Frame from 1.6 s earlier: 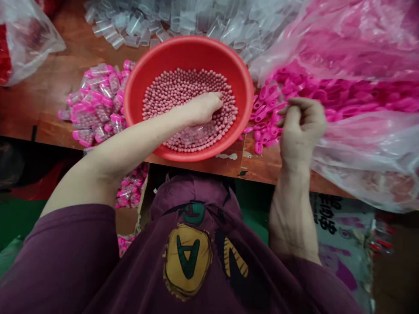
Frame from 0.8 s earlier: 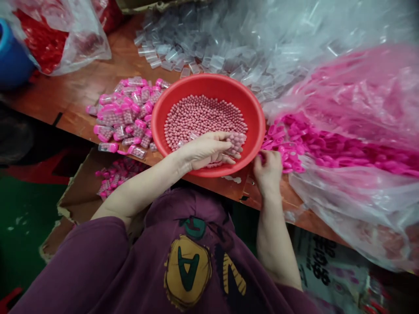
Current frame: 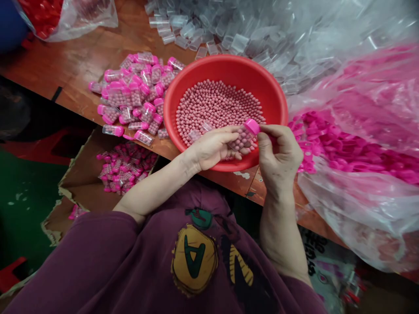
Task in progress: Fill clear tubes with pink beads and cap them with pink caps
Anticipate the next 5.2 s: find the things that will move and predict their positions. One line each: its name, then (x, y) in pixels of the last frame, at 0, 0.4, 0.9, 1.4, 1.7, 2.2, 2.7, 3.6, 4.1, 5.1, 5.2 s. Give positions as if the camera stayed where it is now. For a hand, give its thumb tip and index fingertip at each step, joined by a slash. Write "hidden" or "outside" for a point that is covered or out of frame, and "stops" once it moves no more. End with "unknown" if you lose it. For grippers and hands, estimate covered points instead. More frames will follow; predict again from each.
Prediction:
clear tube with pink beads: (242, 139) (241, 139) (240, 140) (239, 140) (237, 141) (238, 139) (238, 139) (235, 142) (241, 147) (239, 131) (235, 124)
pink flip cap: (252, 127) (257, 128) (261, 125) (252, 132) (249, 133) (247, 129) (248, 130) (244, 134) (253, 144) (247, 123) (242, 114)
left hand: (241, 134)/(249, 131) (240, 130)/(249, 135) (241, 130)/(249, 134) (239, 127)/(248, 135) (241, 124)/(249, 138) (249, 133)/(248, 134) (249, 132)/(249, 133) (252, 130)/(247, 132) (265, 153)/(254, 151) (267, 121)/(256, 128) (256, 111)/(247, 119)
right hand: (259, 133)/(255, 127) (260, 131)/(262, 124) (262, 132)/(257, 131) (258, 134)/(258, 131) (253, 136)/(251, 134) (254, 132)/(251, 128) (252, 135)/(248, 131) (252, 139)/(242, 138) (271, 112)/(244, 98) (225, 134)/(234, 113) (219, 133)/(230, 105)

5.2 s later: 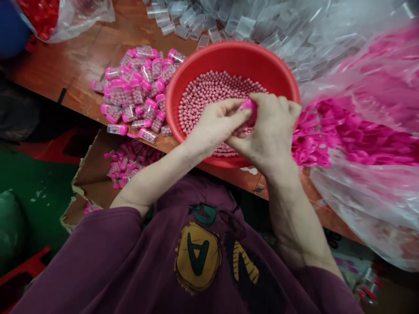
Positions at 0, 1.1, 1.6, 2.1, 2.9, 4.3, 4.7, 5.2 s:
clear tube with pink beads: hidden hidden (267, 128) (259, 129) (232, 121) (239, 128) stops
pink flip cap: hidden hidden hidden (319, 129) (245, 131) (249, 121) (260, 114) (250, 116)
left hand: (264, 103)/(254, 112) (233, 111)/(235, 118) (255, 138)/(270, 131) (258, 136)/(268, 132) (243, 127)/(239, 118) (242, 138)/(244, 130) (238, 138)/(246, 124) (250, 124)/(247, 127)
right hand: (223, 129)/(235, 98) (309, 121)/(306, 104) (285, 147)/(278, 142) (308, 126)/(310, 122) (251, 138)/(247, 132) (255, 123)/(252, 119) (265, 119)/(262, 111) (256, 121)/(251, 116)

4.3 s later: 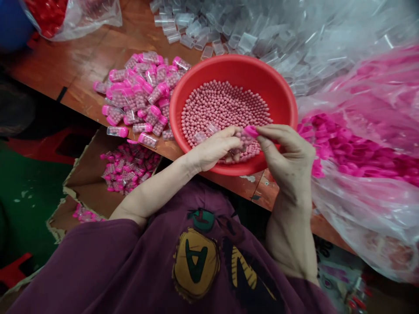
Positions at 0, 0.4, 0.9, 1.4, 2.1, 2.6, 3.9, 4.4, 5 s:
clear tube with pink beads: (241, 137) (241, 136) (242, 136) (239, 141) (237, 138) (242, 144) (230, 132) hidden hidden
pink flip cap: (251, 131) (261, 125) (252, 127) (249, 130) (247, 130) (254, 143) (235, 122) hidden hidden
clear tube with pink beads: hidden hidden hidden hidden hidden hidden hidden (230, 142) (250, 134)
left hand: (244, 147)/(246, 139) (240, 147)/(248, 134) (252, 134)/(249, 137) (247, 132)/(248, 138) (248, 136)/(251, 130) (267, 149)/(256, 145) (255, 116)/(247, 128) (209, 114)/(214, 116) (242, 140)/(251, 133)
right hand: (257, 134)/(254, 130) (266, 130)/(263, 123) (258, 132)/(253, 127) (255, 135)/(248, 131) (253, 136)/(246, 130) (329, 114)/(269, 91) (216, 142)/(229, 111) (226, 153)/(227, 141) (249, 142)/(261, 120)

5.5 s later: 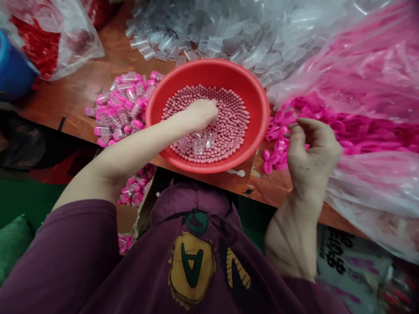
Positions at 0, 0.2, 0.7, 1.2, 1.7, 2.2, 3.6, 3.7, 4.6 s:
clear tube with pink beads: (228, 132) (230, 133) (236, 135) (225, 142) (210, 142) (209, 139) (206, 139) (209, 141) (210, 136)
pink flip cap: hidden hidden (269, 157) (278, 130) (219, 131) (223, 125) (213, 133) (217, 138) (213, 126)
left hand: (206, 115)/(210, 119) (222, 129)/(230, 127) (231, 146)/(238, 140) (225, 139)/(234, 139) (217, 129)/(217, 137) (215, 127)/(214, 134) (220, 133)/(219, 131) (226, 139)/(223, 139) (225, 123)/(219, 130)
right hand: (294, 126)/(291, 118) (289, 149)/(282, 146) (264, 163)/(266, 154) (271, 134)/(294, 123) (221, 137)/(228, 135) (229, 130)/(225, 126) (229, 123)/(214, 113) (250, 112)/(219, 90) (207, 144)/(213, 117)

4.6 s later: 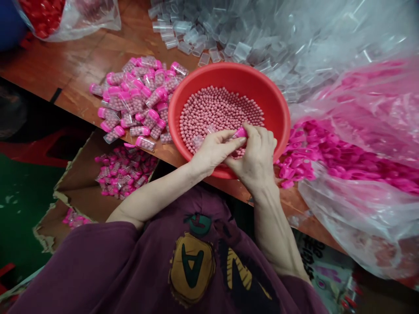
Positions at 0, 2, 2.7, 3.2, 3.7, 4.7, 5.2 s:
clear tube with pink beads: hidden (256, 140) (252, 143) (236, 146) (237, 141) (247, 140) (248, 142)
pink flip cap: hidden hidden hidden hidden (287, 153) (269, 132) (270, 133)
left hand: (261, 134)/(249, 139) (254, 147)/(253, 149) (253, 134)/(260, 138) (255, 129)/(250, 137) (234, 119)/(250, 130) (252, 151)/(257, 135) (257, 153)/(256, 139)
right hand: (227, 149)/(241, 124) (280, 158)/(287, 143) (273, 143)/(261, 134) (307, 155)/(303, 146) (280, 153)/(281, 149) (267, 134)/(270, 122) (268, 137)/(270, 125)

